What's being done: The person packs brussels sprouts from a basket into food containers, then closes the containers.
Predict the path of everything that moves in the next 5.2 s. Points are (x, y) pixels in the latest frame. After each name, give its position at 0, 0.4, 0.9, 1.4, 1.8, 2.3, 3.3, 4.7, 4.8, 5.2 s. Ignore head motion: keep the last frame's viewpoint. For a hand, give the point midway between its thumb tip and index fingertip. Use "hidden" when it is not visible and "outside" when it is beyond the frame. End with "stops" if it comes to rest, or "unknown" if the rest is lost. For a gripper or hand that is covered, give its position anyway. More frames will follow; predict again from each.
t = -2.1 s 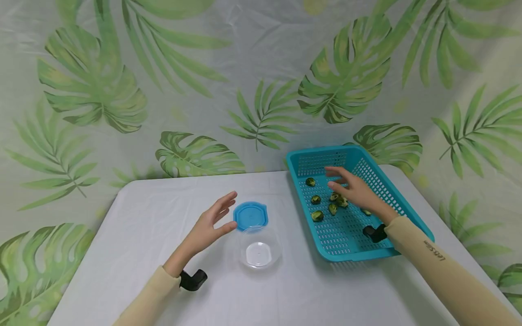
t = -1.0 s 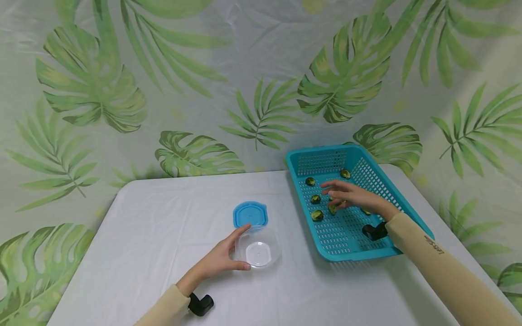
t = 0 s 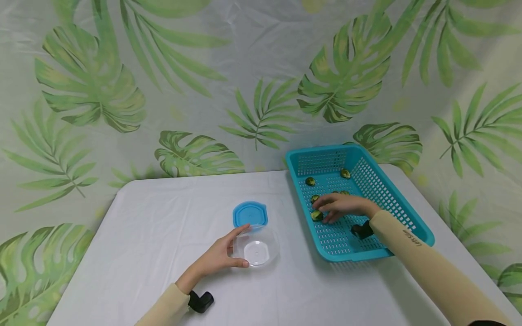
brussels sprout: (316, 216) (318, 215) (318, 203) (317, 197) (313, 197) (303, 201) (277, 219) (259, 243) (260, 245) (253, 258)
right hand: (320, 208) (320, 209) (322, 199) (322, 193) (317, 192) (307, 196) (280, 213) (263, 237) (264, 237) (268, 231)

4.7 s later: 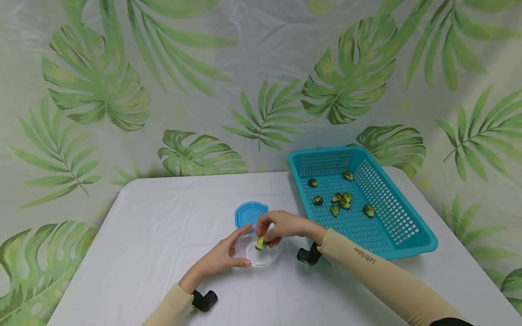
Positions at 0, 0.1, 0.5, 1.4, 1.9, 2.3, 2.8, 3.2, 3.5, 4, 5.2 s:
brussels sprout: (261, 244) (262, 245) (255, 258) stops
brussels sprout: (335, 210) (335, 210) (335, 210) (335, 210) (335, 210) (335, 210) (335, 210) (335, 210) (335, 210) (334, 210) (329, 200)
right hand: (266, 237) (266, 238) (270, 231) (285, 208) (305, 196) (320, 192) (333, 190) (338, 193) (339, 198) (336, 204) (330, 196)

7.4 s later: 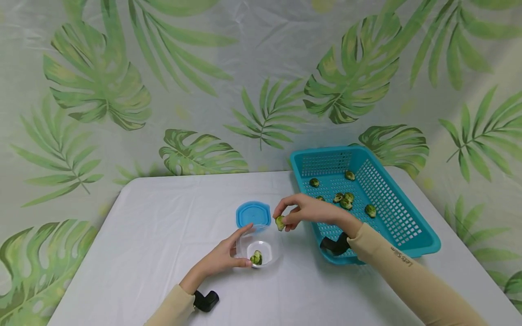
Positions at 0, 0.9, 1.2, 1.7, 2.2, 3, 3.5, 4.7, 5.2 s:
brussels sprout: (280, 223) (268, 247) (266, 249) (263, 242) stops
right hand: (281, 219) (270, 243) (272, 243) (279, 223) (298, 204) (321, 192) (327, 190) (324, 193) (321, 197)

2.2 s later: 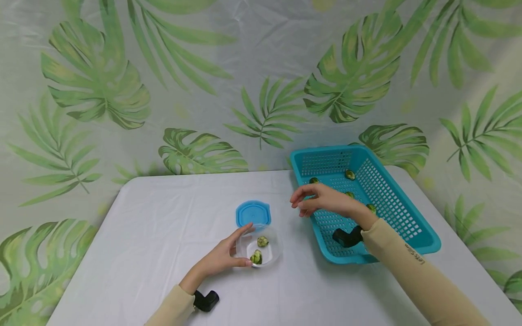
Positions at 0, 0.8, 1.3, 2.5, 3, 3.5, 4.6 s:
brussels sprout: (319, 200) (319, 200) (319, 200) (319, 200) (319, 200) (320, 198) (326, 190)
right hand: (298, 203) (321, 192) (327, 190) (324, 193) (321, 196) (322, 195) (326, 187)

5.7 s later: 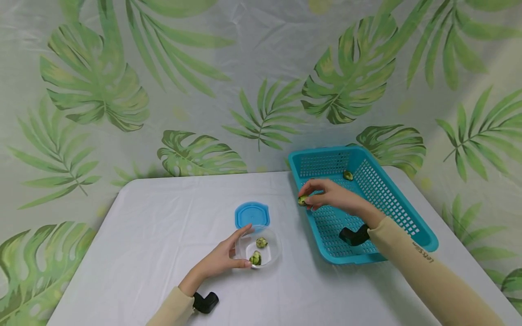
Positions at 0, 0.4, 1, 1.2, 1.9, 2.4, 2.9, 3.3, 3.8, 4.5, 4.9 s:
brussels sprout: (303, 201) (289, 214) (277, 232) (275, 237) (269, 251) stops
right hand: (305, 198) (291, 211) (279, 229) (276, 235) (272, 245) (276, 237) (285, 218) (296, 209) (315, 195) (333, 185) (338, 185)

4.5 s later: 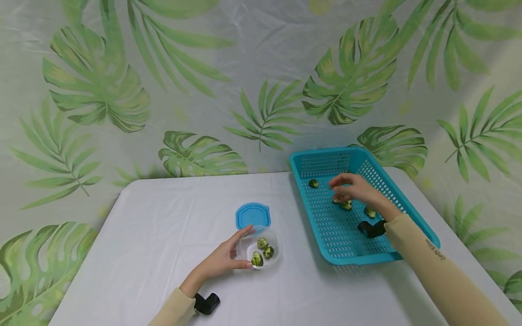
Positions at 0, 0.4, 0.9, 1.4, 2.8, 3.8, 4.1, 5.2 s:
brussels sprout: (337, 200) (337, 200) (337, 200) (337, 199) (328, 203) (326, 204) (326, 200) (317, 200)
right hand: (334, 186) (339, 186) (340, 189) (337, 191) (329, 199) (327, 199) (327, 195) (318, 195)

